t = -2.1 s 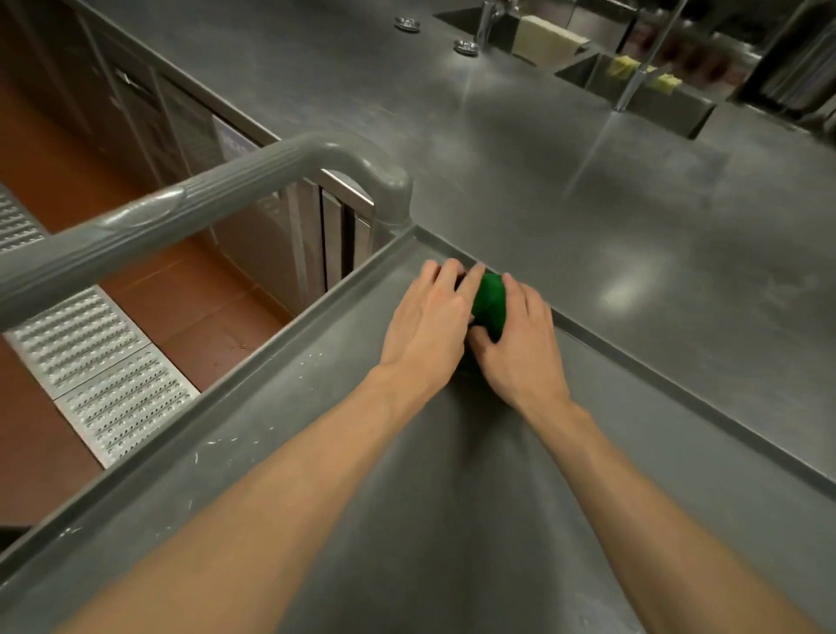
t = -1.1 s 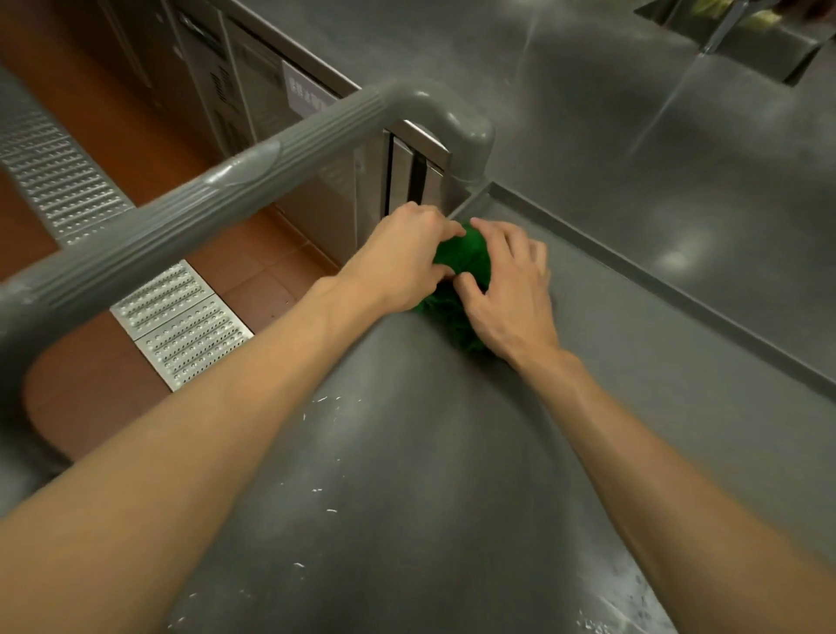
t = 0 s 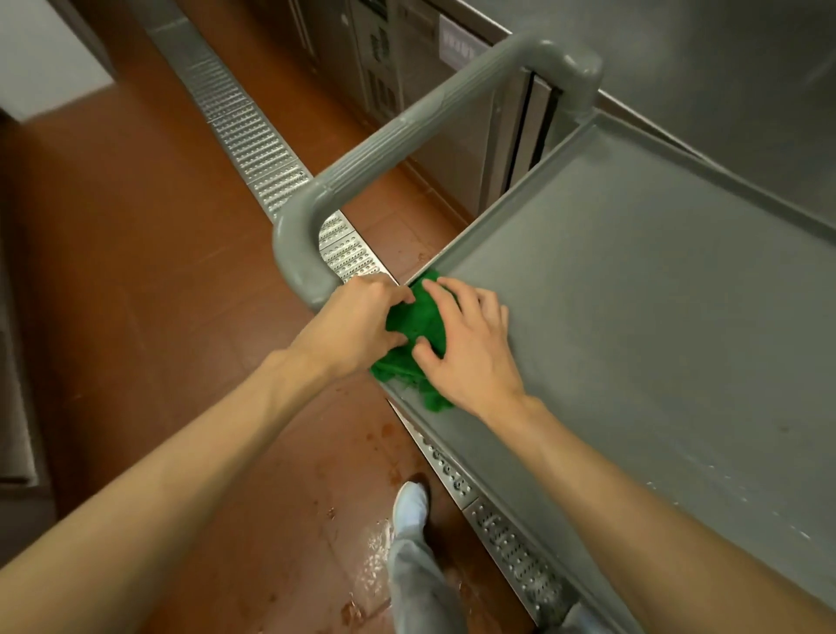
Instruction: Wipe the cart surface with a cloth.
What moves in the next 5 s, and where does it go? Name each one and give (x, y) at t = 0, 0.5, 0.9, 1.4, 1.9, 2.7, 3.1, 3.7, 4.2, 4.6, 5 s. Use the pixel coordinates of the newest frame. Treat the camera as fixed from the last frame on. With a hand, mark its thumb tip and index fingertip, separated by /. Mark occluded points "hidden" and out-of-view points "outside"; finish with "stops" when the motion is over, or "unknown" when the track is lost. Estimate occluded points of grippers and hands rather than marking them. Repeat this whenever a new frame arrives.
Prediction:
green cloth: (414, 335) (397, 368) (423, 409) (529, 489) (771, 602) outside outside (824, 406) (711, 401) (810, 483) outside
left hand: (407, 336)/(411, 295) (397, 380)/(393, 318) (427, 430)/(414, 361) (536, 510)/(521, 434) (773, 612)/(776, 535) outside outside (806, 403)/outside (706, 403)/(723, 352) outside outside
right hand: (420, 340)/(431, 284) (400, 371)/(403, 318) (426, 418)/(420, 361) (540, 504)/(528, 435) (768, 616)/(775, 536) outside outside (831, 419)/outside (716, 414)/(746, 363) (830, 467)/outside outside

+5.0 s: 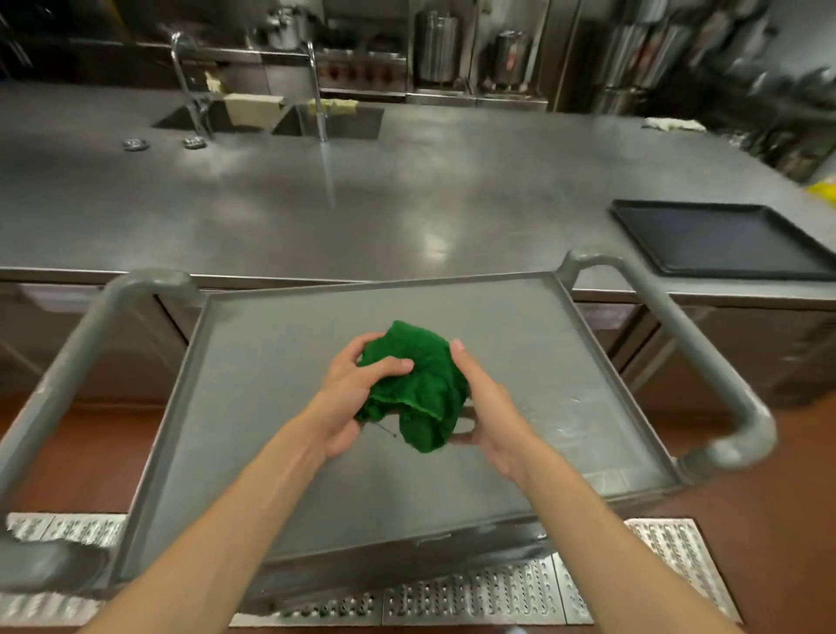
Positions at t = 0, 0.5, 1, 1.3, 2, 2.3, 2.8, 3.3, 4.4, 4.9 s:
green cloth: (414, 383) (705, 467) outside outside outside outside outside outside (778, 186) (788, 184)
left hand: (411, 367)/(400, 340) (724, 464)/(678, 406) outside outside outside outside outside outside (789, 185)/(779, 188) (797, 184)/(784, 182)
right hand: (449, 344)/(431, 366) (773, 455)/(706, 439) outside outside outside outside outside outside (776, 181)/(760, 185) (784, 178)/(768, 176)

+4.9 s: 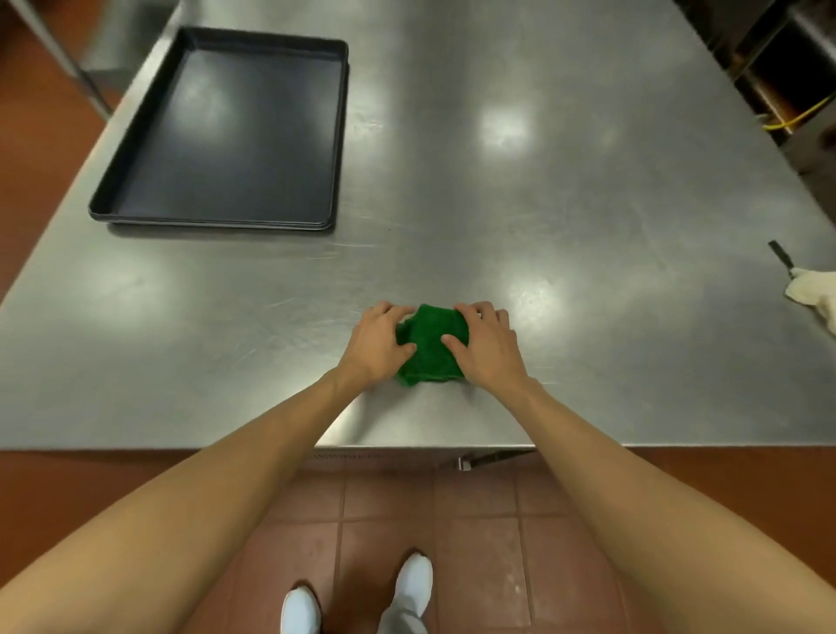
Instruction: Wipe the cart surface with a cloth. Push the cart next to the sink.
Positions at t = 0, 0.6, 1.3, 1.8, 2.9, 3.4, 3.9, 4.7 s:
gray utility cart: (111, 42) (111, 42) (111, 42) (111, 42) (111, 42) (111, 42) (111, 42) outside

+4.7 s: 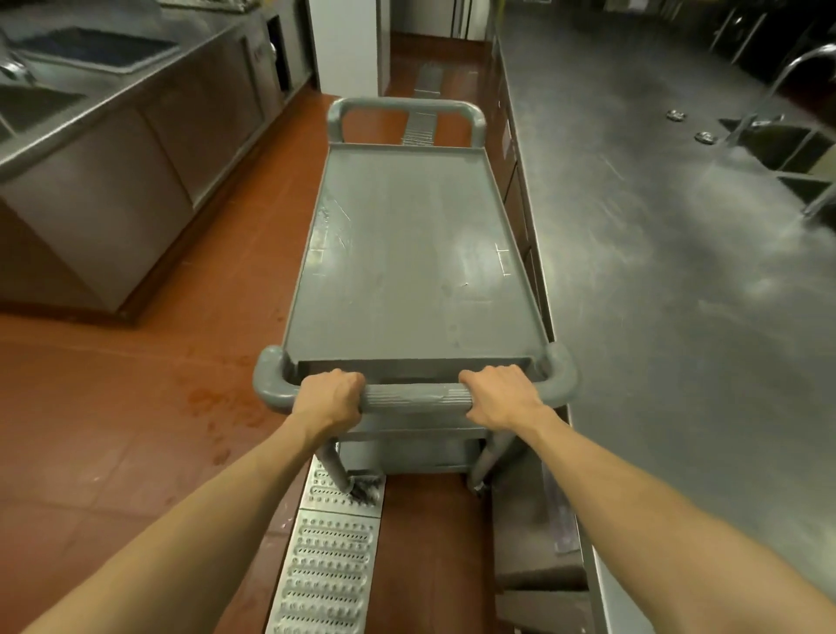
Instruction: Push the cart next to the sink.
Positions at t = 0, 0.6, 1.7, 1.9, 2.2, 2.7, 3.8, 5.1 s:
gray utility cart: (411, 255) (386, 234) (350, 181) (337, 171) (311, 162) (250, 142) (175, 108) (166, 104)
left hand: (353, 405)/(352, 398) (296, 360)/(296, 356) (199, 229)/(203, 227) (181, 208)/(182, 205) (141, 188)/(144, 184) (74, 160)/(82, 161) (29, 129)/(28, 124) (31, 109)/(34, 119)
right hand: (466, 405)/(467, 389) (399, 366)/(403, 346) (267, 253)/(281, 244) (241, 230)/(256, 223) (191, 212)/(208, 206) (120, 182)/(136, 179) (81, 139)/(86, 130) (51, 102)/(77, 120)

